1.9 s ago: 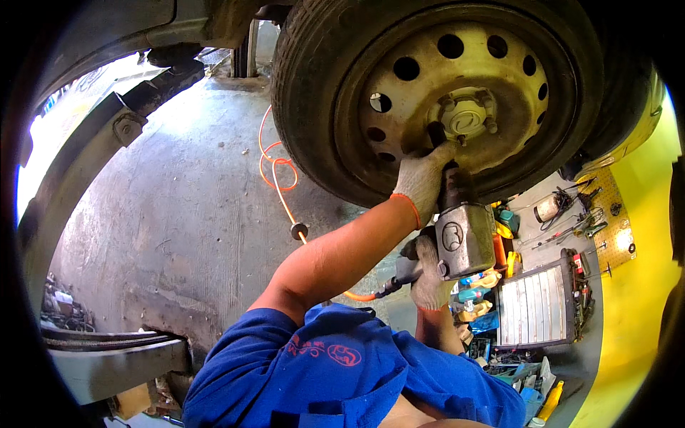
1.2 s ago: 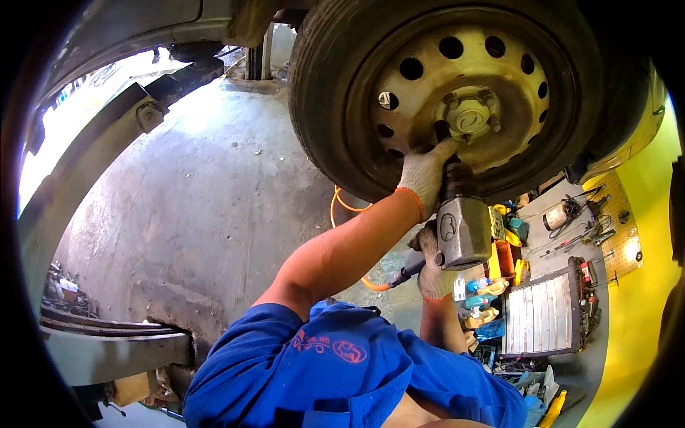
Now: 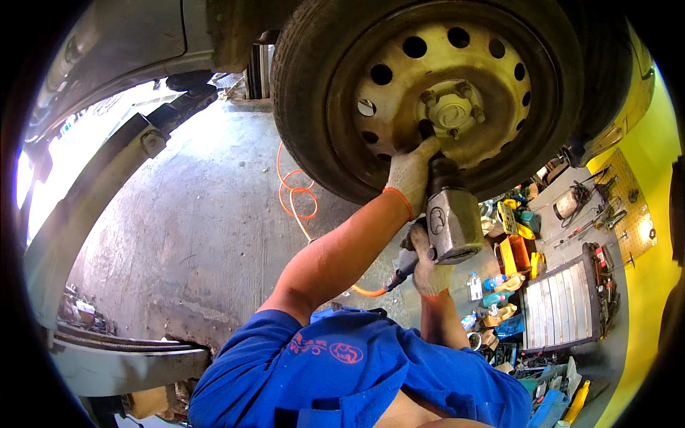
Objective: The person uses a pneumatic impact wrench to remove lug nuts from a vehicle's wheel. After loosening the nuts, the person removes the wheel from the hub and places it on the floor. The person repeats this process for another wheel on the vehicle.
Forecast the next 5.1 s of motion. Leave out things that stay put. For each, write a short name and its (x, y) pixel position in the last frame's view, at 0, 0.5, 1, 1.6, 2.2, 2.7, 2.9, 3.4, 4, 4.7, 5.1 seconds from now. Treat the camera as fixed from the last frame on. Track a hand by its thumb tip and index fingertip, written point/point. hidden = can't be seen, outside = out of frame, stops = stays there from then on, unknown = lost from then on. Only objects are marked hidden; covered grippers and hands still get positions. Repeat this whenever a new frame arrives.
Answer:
pneumatic impact wrench: (452, 214) (451, 219) (457, 223) (455, 234) (456, 233) (473, 257) (496, 252) (515, 210) (518, 204) (508, 235) (446, 268)
left hand: (437, 139)/(440, 148) (438, 141)/(441, 145) (422, 142)/(432, 148) (420, 145)/(431, 156) (424, 145)/(432, 155) (463, 157)/(471, 172) (480, 157)/(489, 170) (491, 127)/(495, 131) (498, 127)/(496, 130) (479, 134)/(470, 131) (376, 219)/(385, 226)
right hand: (410, 233)/(421, 216) (415, 235)/(420, 227) (419, 245)/(423, 236) (417, 263)/(427, 239) (413, 267)/(424, 243) (429, 279)/(442, 252) (445, 274)/(459, 251) (478, 231)/(481, 222) (480, 226)/(482, 223) (470, 254)/(473, 241) (446, 306)/(444, 266)

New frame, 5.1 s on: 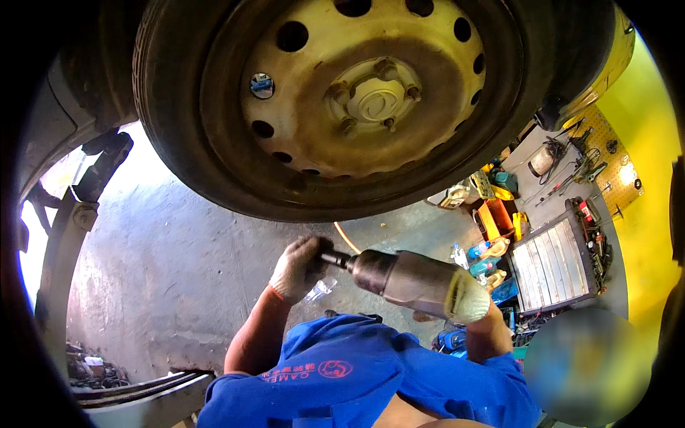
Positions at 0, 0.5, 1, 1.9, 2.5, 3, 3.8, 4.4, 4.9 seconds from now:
pneumatic impact wrench: (405, 278) (407, 265) (397, 226) (408, 211) (407, 248) (320, 316) (255, 350) (254, 318) (265, 306)
left hand: (316, 238)/(329, 242) (300, 200)/(328, 207) (331, 110)/(376, 110) (350, 94)/(372, 107) (337, 105)/(348, 99) (233, 316)/(245, 306) (187, 378)/(199, 366) (164, 345)/(163, 332) (195, 357)/(171, 327)
right hand: (412, 318)/(404, 274) (406, 303)/(402, 268) (371, 258)/(376, 229) (363, 256)/(373, 233) (378, 256)/(377, 247) (337, 307)/(323, 300) (260, 332)/(250, 337) (262, 322)/(259, 318) (273, 321)/(275, 313)

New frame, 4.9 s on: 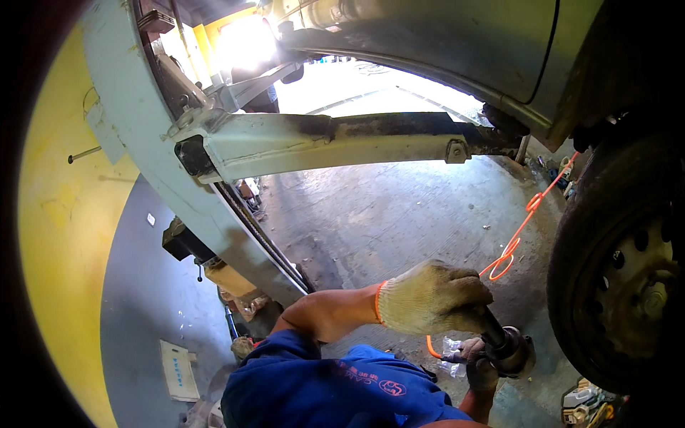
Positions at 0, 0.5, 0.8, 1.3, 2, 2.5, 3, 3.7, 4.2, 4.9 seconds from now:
pneumatic impact wrench: (510, 349) (517, 343) (511, 358) (509, 373) (495, 381) (540, 404) (585, 404) (573, 410) (566, 412) (582, 396)
left hand: (473, 331)/(486, 298) (469, 346)/(485, 317) (468, 348)/(484, 311) (400, 112)/(400, 104) (389, 111)/(386, 103) (540, 341)/(555, 321) (623, 322)/(627, 349) (624, 323)/(624, 353) (627, 321)/(623, 352) (626, 312)/(627, 340)
right hand: (473, 358)/(470, 353) (479, 356)/(476, 357) (478, 355)/(469, 360) (485, 360)/(478, 370) (469, 370)/(482, 367) (515, 406)/(526, 394) outside/(573, 426) (511, 424)/(553, 427) (519, 416)/(535, 413) (534, 400)/(545, 396)

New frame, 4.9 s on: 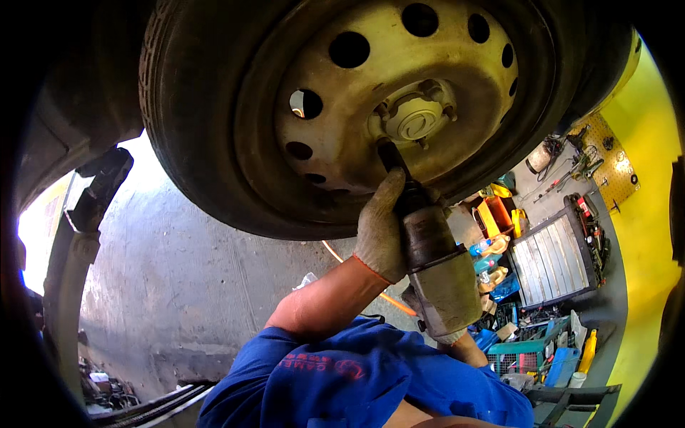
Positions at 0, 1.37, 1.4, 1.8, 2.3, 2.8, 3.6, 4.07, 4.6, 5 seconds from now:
pneumatic impact wrench: (437, 263) (430, 261) (429, 261) (431, 264) (414, 293) (415, 291) (449, 293) (493, 254) (486, 255) (517, 228)
left hand: (393, 169)/(427, 189) (373, 166)/(411, 177) (373, 166)/(411, 178) (378, 166)/(414, 177) (379, 211)/(406, 223) (375, 226)/(396, 229) (421, 197)/(418, 179) (452, 142)/(462, 158) (465, 128)/(487, 149) (461, 102)/(478, 122)
right hand: (396, 300)/(401, 281) (382, 285)/(395, 255) (382, 285)/(396, 254) (388, 291)/(396, 268) (382, 310)/(388, 276) (381, 319)/(381, 294) (416, 307)/(413, 287) (448, 300)/(451, 265) (437, 289)/(452, 261) (454, 278)/(482, 238)

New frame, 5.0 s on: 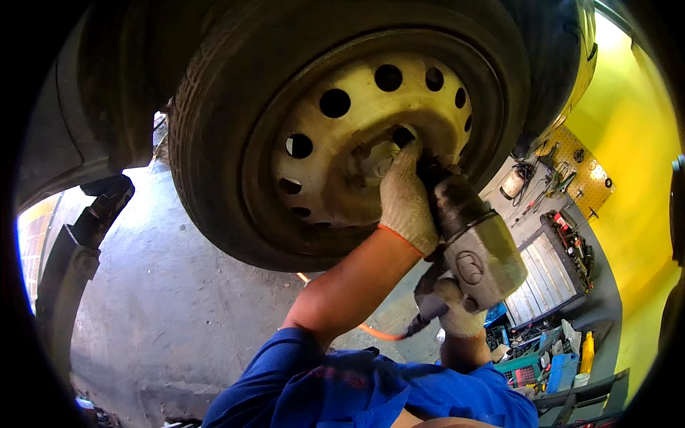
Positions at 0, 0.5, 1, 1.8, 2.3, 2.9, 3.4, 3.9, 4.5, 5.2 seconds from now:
pneumatic impact wrench: (475, 238) (468, 231) (468, 230) (462, 227) (460, 226) (463, 231) (464, 230) (464, 232) (463, 268) (317, 395)
left hand: (417, 140)/(432, 155) (417, 134)/(429, 144) (413, 133)/(423, 141) (413, 136)/(420, 137) (411, 136)/(420, 133) (412, 138)/(424, 138) (408, 134)/(417, 135) (411, 137)/(422, 143) (415, 150)/(411, 143) (281, 404)/(288, 404)
right hand: (427, 290)/(448, 253) (426, 275)/(441, 246) (426, 273)/(435, 249) (420, 269)/(438, 235) (417, 264)/(430, 228) (422, 269)/(433, 236) (424, 268)/(439, 237) (421, 271)/(430, 246) (418, 299)/(422, 270) (332, 391)/(303, 389)

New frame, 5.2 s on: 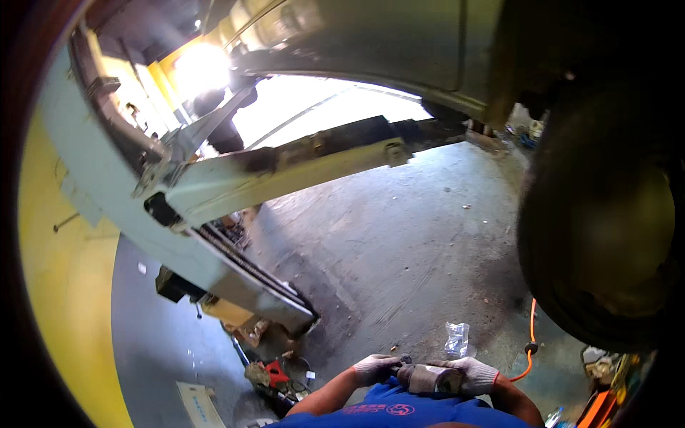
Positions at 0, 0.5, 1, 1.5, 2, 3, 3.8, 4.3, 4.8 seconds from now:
pneumatic impact wrench: (428, 379) (435, 332) (485, 320) (482, 322) (472, 332) (453, 343) (414, 342) (401, 363) (392, 380)
metal lug nut: hidden hidden (273, 166) (276, 137) (284, 143) hidden hidden hidden hidden
left hand: (398, 358)/(401, 363) (348, 315)/(357, 322) (286, 172)/(284, 163) (286, 146)/(288, 132) (291, 148)/(288, 137) (373, 331)/(394, 308) (412, 364)/(407, 359) (411, 384)/(394, 380) (406, 399)/(382, 396)
right hand: (445, 386)/(433, 364) (432, 347)/(428, 333) (470, 333)/(454, 339) (477, 339)/(453, 342) (466, 339)/(451, 335) (447, 360)/(445, 334) (610, 284)/(626, 271) (616, 252)/(626, 245) (613, 265)/(623, 252)

